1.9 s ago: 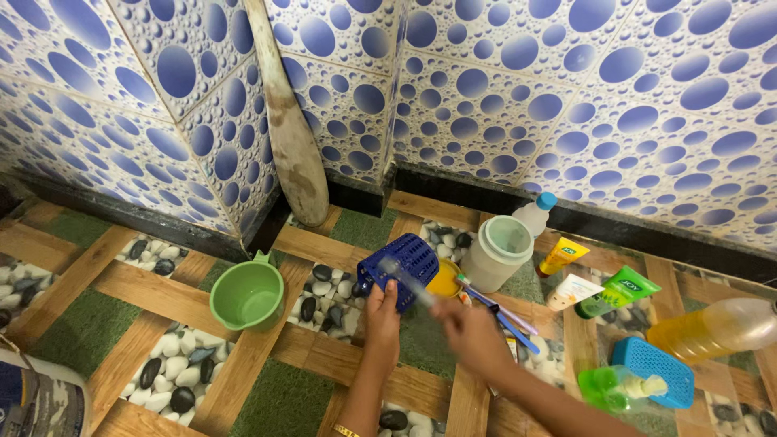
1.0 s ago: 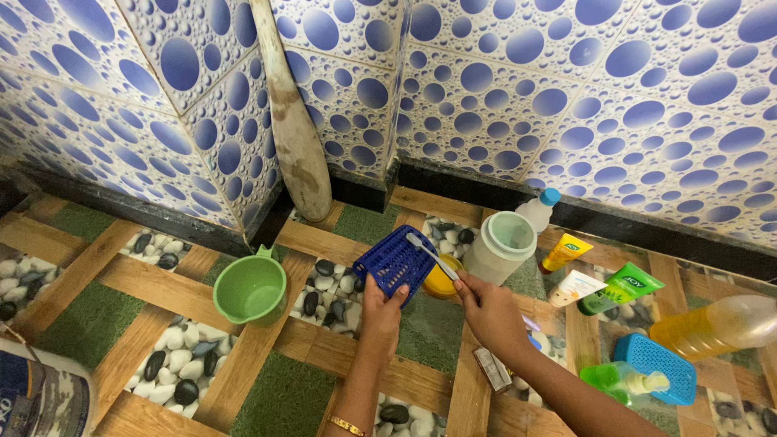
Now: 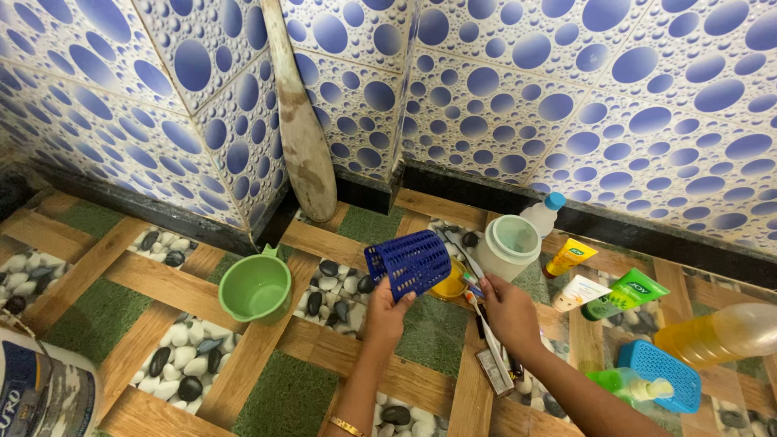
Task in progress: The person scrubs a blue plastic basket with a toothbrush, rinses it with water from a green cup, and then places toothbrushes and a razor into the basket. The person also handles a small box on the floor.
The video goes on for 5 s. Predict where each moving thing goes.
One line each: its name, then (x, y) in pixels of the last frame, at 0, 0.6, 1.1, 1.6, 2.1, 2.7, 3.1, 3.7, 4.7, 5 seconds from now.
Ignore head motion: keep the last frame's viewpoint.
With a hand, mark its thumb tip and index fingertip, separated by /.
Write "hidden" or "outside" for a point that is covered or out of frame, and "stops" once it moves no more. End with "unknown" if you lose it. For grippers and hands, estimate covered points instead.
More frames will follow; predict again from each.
blue plastic basket: (408, 263) (390, 264) (381, 271) (383, 272) (385, 273) (368, 275) (344, 282) (331, 289) stops
grey toothbrush: (466, 259) (478, 289) (477, 306) (472, 303) (463, 332) (423, 331) (412, 331) (400, 334) (393, 335) (393, 335)
green plastic cup: (256, 288) (256, 288) (256, 288) (256, 288) (256, 288) (256, 288) (256, 288) (242, 284) (241, 257) (274, 215)
left hand: (416, 293)/(414, 270) (394, 295)/(398, 283) (378, 300)/(388, 291) (378, 300)/(391, 291) (378, 301)/(391, 291) (360, 304)/(376, 294) (333, 318)/(347, 301) (262, 291)/(249, 271) (206, 280)/(202, 264) (234, 240)/(237, 227)
right hand: (483, 283)/(485, 276) (500, 319)/(490, 289) (498, 326)/(483, 294) (497, 337)/(477, 303) (497, 398)/(472, 341) (437, 378)/(436, 339) (428, 370)/(419, 327) (400, 317)/(392, 293) (324, 236)/(332, 223) (321, 194)/(331, 205)

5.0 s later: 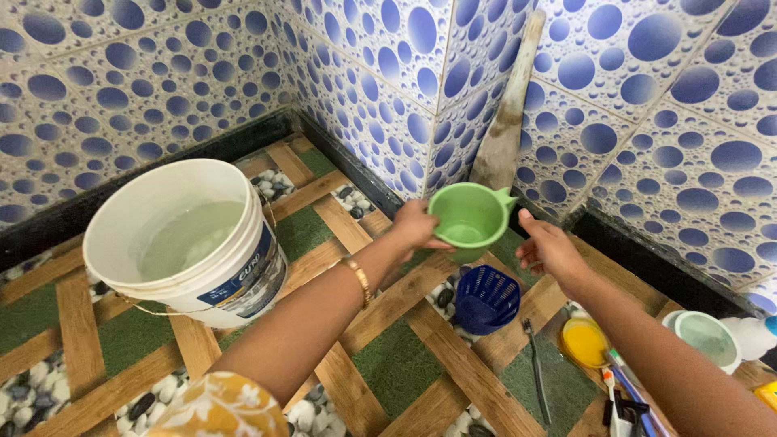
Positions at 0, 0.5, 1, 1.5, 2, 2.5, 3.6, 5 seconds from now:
blue plastic basket: (487, 299) (487, 299) (494, 299) (518, 298) (520, 293) (515, 287) (511, 274) (481, 277)
green plastic cup: (469, 216) (536, 225) (563, 254) (551, 246) (544, 235) (556, 226) (583, 213) (575, 219)
left hand: (437, 223)/(439, 213) (500, 221)/(506, 222) (478, 331)/(480, 322) (515, 275)/(511, 282) (512, 266)/(517, 275) (506, 255)/(509, 269) (501, 288)/(510, 273) (452, 291)/(467, 294)
right hand: (527, 214)/(522, 227) (566, 230)/(569, 233) (590, 259)/(608, 255) (580, 249)/(597, 237) (569, 234)/(586, 220) (581, 226)/(599, 213) (598, 221)/(619, 205) (589, 232)/(606, 219)

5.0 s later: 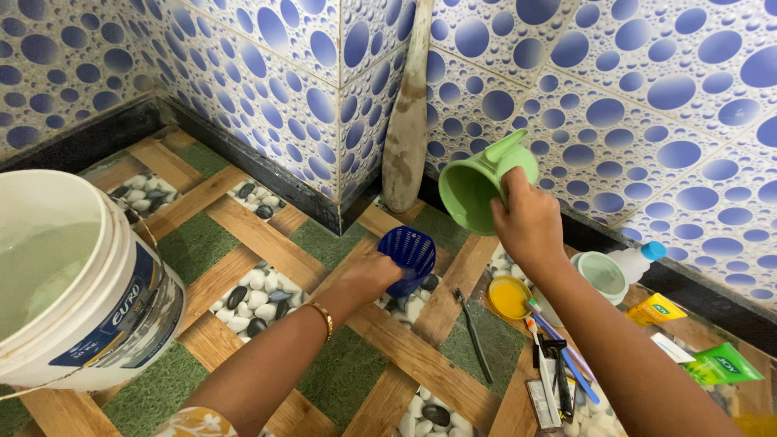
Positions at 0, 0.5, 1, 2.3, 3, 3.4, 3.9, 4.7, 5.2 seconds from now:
green plastic cup: (482, 189) (453, 198) (359, 189) outside outside outside (6, 311) outside (183, 174)
left hand: (379, 278)/(394, 278) (370, 256)/(375, 249) (274, 218)/(279, 204) outside outside outside outside outside (124, 139)/(137, 128)
right hand: (496, 200)/(509, 186) (467, 207)/(479, 191) (380, 190)/(388, 170) outside/(4, 247) (19, 293)/(25, 263) (29, 296)/(31, 272) (52, 269)/(57, 268) outside (214, 154)/(220, 150)

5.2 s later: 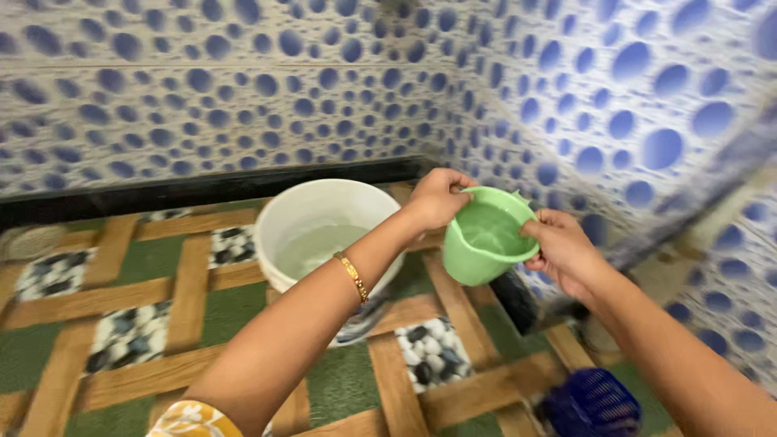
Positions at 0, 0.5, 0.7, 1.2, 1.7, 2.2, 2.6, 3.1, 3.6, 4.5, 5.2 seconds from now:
blue plastic basket: (591, 405) (591, 405) (591, 405) (607, 392) (602, 410) outside (608, 420) (611, 417) (611, 401) (604, 420) (612, 410)
green plastic cup: (489, 233) (680, 363) (753, 431) outside outside (704, 423) (743, 436) (744, 434) (733, 436) (723, 432) (717, 419)
left hand: (470, 196)/(477, 191) (648, 322)/(660, 308) (719, 378)/(722, 374) outside/(610, 424) (613, 430)/(610, 427) (638, 424)/(620, 406) (631, 389)/(622, 394) (619, 407)/(610, 391) (650, 423)/(649, 413) (630, 432)/(631, 415) (636, 425)/(634, 405)
right hand: (520, 230)/(527, 229) (730, 377)/(733, 376) outside outside outside outside outside outside outside outside (772, 434)/outside

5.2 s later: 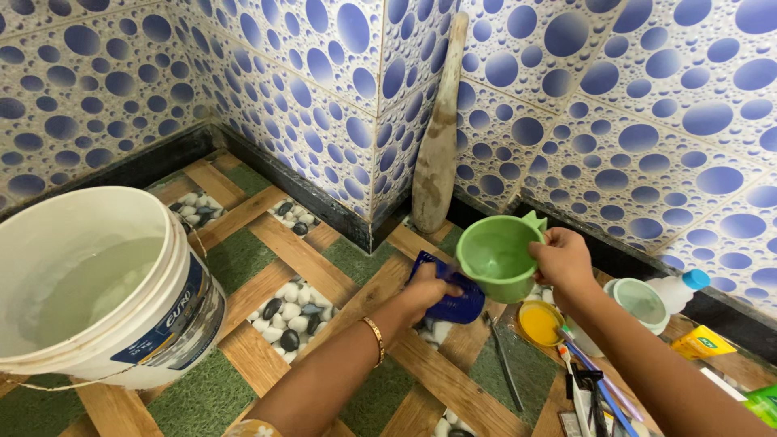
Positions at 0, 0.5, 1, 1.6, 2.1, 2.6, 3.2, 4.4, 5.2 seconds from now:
blue plastic basket: (447, 289) (446, 291) (447, 290) (438, 289) (438, 295) (430, 291) (437, 303) (425, 291) (426, 295)
green plastic cup: (500, 256) (488, 256) (508, 258) (504, 253) (513, 257) (528, 258) (517, 253) (512, 257) (503, 247)
left hand: (459, 292)/(455, 277) (443, 278)/(447, 275) (439, 272)/(443, 277) (431, 271)/(431, 275) (431, 272)/(432, 276) (414, 268)/(419, 274) (429, 277)/(432, 281) (403, 314)/(420, 312) (410, 327)/(392, 251)
right hand: (531, 248)/(536, 251) (515, 247)/(523, 247) (535, 248)/(542, 251) (531, 242)/(539, 246) (541, 247)/(551, 243) (557, 249)/(562, 249) (545, 245)/(555, 244) (536, 248)/(545, 240) (529, 237)/(539, 235)

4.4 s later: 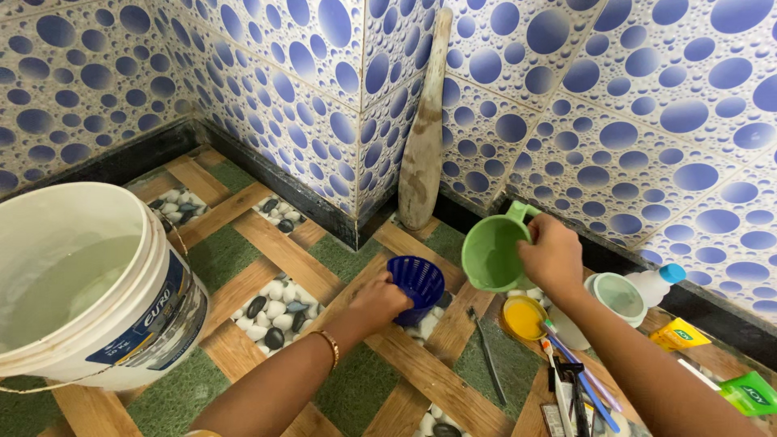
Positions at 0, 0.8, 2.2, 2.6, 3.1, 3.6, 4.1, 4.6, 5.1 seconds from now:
blue plastic basket: (414, 288) (414, 291) (412, 288) (415, 295) (420, 291) (433, 282) (429, 280) stops
green plastic cup: (499, 252) (490, 242) (491, 236) (460, 240) (488, 233) (476, 220) (496, 219) (475, 207) (473, 211)
left hand: (392, 310)/(409, 309) (399, 323)/(381, 248) (404, 250)/(405, 270) (407, 255)/(414, 278) (415, 265)/(401, 263) (432, 323)/(410, 250) (427, 320)/(409, 247) (420, 252)/(412, 256) (409, 244)/(421, 266)
right hand: (522, 243)/(531, 235) (515, 232)/(525, 231) (520, 228)/(530, 222) (480, 229)/(491, 218) (519, 221)/(529, 217) (498, 210)/(512, 202) (523, 209)/(534, 204) (506, 195)/(517, 190) (484, 207)/(494, 197)

